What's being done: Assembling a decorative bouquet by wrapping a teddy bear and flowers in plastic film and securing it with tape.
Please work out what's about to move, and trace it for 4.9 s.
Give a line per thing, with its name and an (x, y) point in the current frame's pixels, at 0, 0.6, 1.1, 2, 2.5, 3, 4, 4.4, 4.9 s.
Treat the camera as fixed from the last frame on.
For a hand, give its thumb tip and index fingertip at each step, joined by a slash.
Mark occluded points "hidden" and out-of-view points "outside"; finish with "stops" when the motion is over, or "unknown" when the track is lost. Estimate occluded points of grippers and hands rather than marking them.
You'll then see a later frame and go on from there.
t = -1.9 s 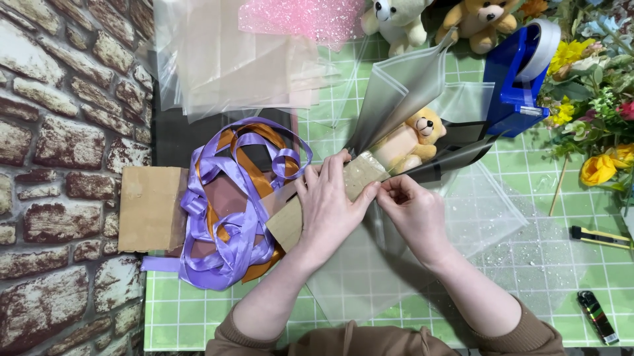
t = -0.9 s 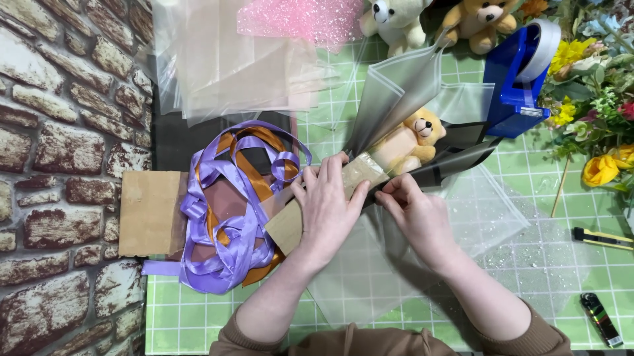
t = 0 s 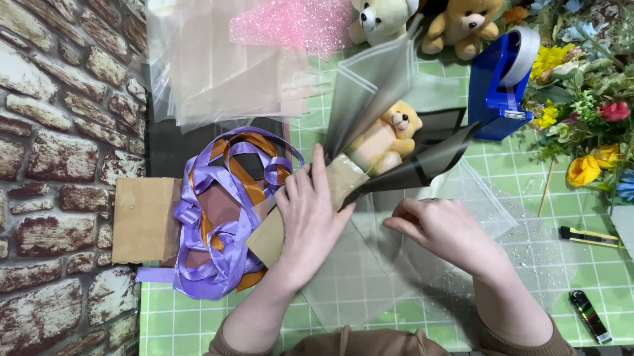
wrapped teddy bear bouquet with cardboard base: (367, 153) (381, 115) (378, 147) (401, 189) (388, 171) (378, 170) (372, 164) stops
left hand: (350, 210)/(313, 146) (354, 196)/(294, 137) (335, 207)/(311, 147) (366, 242)/(356, 189) (348, 211)/(337, 165) (361, 210)/(346, 172) (353, 239)/(336, 174) (351, 228)/(332, 171) (352, 226)/(346, 178)
right hand: (390, 220)/(397, 221) (363, 230)/(388, 161) (516, 172)/(476, 123) (420, 196)/(426, 179) (408, 204)/(407, 193) (368, 196)/(372, 190) (353, 190)/(354, 192) (349, 189)/(348, 192) (356, 197)/(347, 196)

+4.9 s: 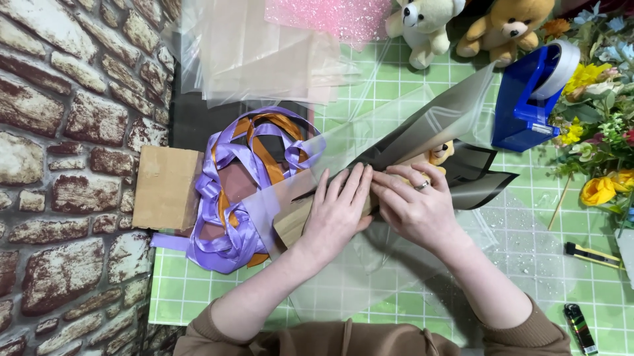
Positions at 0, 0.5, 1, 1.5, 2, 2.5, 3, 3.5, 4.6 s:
wrapped teddy bear bouquet with cardboard base: (398, 158) (389, 169) (396, 163) stops
left hand: (367, 218)/(371, 170) (365, 214)/(366, 171) (365, 209)/(361, 164) (370, 208)/(361, 164) (374, 207)/(365, 164) stops
right hand: (382, 190)/(373, 188) (405, 156)/(377, 147) (385, 199)/(384, 190) (425, 181)/(428, 175) (548, 115)/(547, 120) (557, 137)/(551, 146) (527, 147)/(525, 148) (522, 149)/(523, 151) (379, 210)/(377, 211)

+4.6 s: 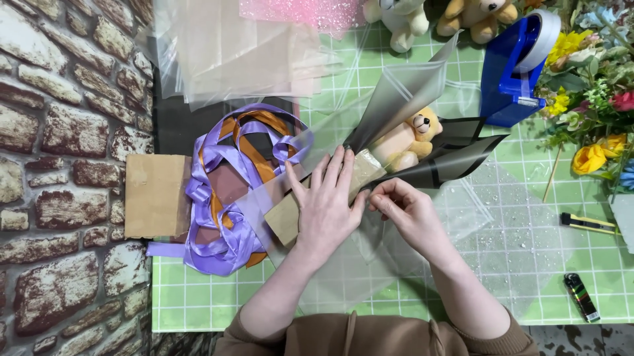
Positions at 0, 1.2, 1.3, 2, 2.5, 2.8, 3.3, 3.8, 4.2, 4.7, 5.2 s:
orange artificial rose sprig: hidden hidden hidden hidden hidden hidden hidden (625, 118) (492, 143) stops
left hand: (366, 191)/(350, 153) (366, 174)/(349, 152) (366, 175)/(350, 152) (368, 175)/(350, 152) (379, 190)/(349, 150) (376, 191)/(347, 151) (378, 190)/(349, 152) (376, 191)/(348, 152) (376, 191)/(348, 153) (379, 193)/(347, 150) (377, 197)/(354, 153)
right hand: (371, 197)/(370, 198) (375, 191)/(376, 190) (375, 193)/(377, 191) (370, 190)/(376, 191) (423, 185)/(423, 187) (562, 120)/(553, 123) (538, 116)/(545, 88) outside (569, 124)/(551, 136) (512, 150)/(513, 135) (425, 153)/(419, 148)

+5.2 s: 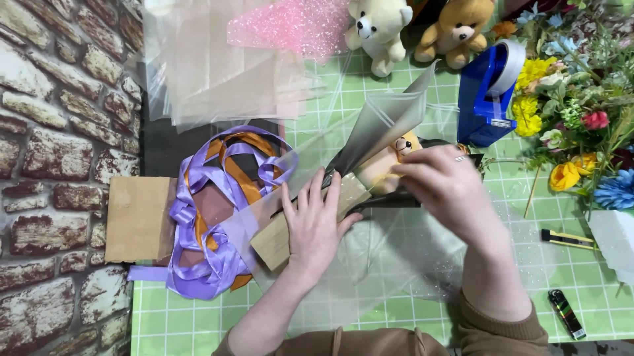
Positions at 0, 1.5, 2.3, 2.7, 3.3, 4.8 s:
wrapped teddy bear bouquet with cardboard base: (371, 173) (355, 165) (354, 165) (353, 163) (350, 165) (350, 168)
left hand: (360, 217)/(336, 174) (345, 205)/(315, 169) (344, 206)/(316, 169) (345, 206)/(315, 168) (344, 206)/(306, 167) (332, 212)/(314, 172)
right hand: (403, 174)/(396, 170) (506, 152)/(510, 154) (499, 161)/(504, 164) (496, 159)/(502, 162) (491, 155)/(492, 152) (337, 204)/(338, 202)

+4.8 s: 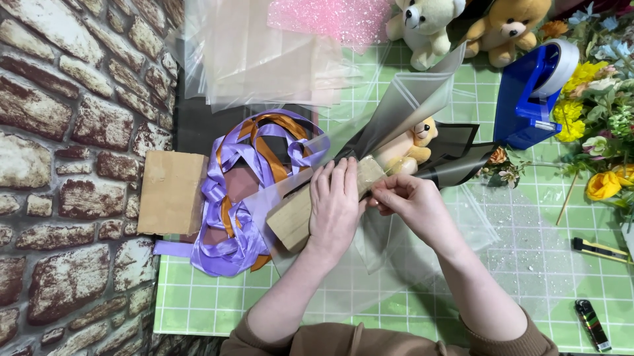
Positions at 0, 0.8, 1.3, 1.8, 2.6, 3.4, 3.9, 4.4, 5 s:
wrapped teddy bear bouquet with cardboard base: (388, 158) (391, 156) (389, 155) (386, 154) (391, 158) (388, 156) (388, 150) (421, 114) (415, 101)
orange artificial rose sprig: (501, 166) (501, 166) (501, 166) (501, 166) (501, 166) (631, 106) outside outside (451, 152)
left hand: (363, 202)/(351, 160) (368, 200)/(352, 159) (365, 198)/(351, 157) (368, 192)/(349, 157) (374, 191)/(349, 158) (378, 197)/(341, 149) (367, 194)/(340, 140) (403, 176)/(338, 137) (418, 162)/(362, 136)
right hand: (373, 194)/(373, 192) (374, 194)/(380, 193) (376, 192)/(382, 194) (377, 198)/(379, 199) (537, 170)/(534, 163) (580, 145)/(587, 147) (585, 135)/(597, 129) outside (391, 195)/(410, 150)

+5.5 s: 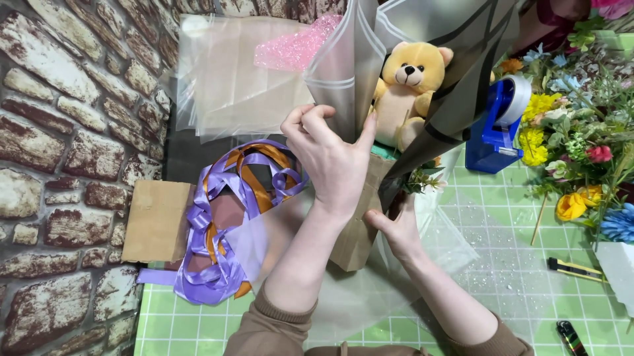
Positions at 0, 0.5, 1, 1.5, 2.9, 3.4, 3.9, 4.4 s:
wrapped teddy bear bouquet with cardboard base: (388, 133) (378, 133) (362, 136) (360, 141) (372, 203) (363, 210) (364, 211) (370, 212)
orange artificial rose sprig: (424, 178) (421, 181) (412, 167) (408, 167) (458, 243) (434, 200) (420, 235) (411, 226)
left hand: (374, 114)/(330, 113) (341, 87)/(296, 70) (308, 61)/(293, 46) (287, 32)/(287, 41) (329, 223)/(336, 185) (325, 215)/(325, 185) (361, 212)/(362, 178) (364, 186)/(384, 181)
right hand: (368, 218)/(394, 180) (367, 213)/(386, 192) (368, 211)/(379, 178) (375, 215)/(375, 178) (455, 225)/(445, 194) (442, 214)/(430, 223) (438, 245)/(449, 250) (423, 236)/(424, 248)

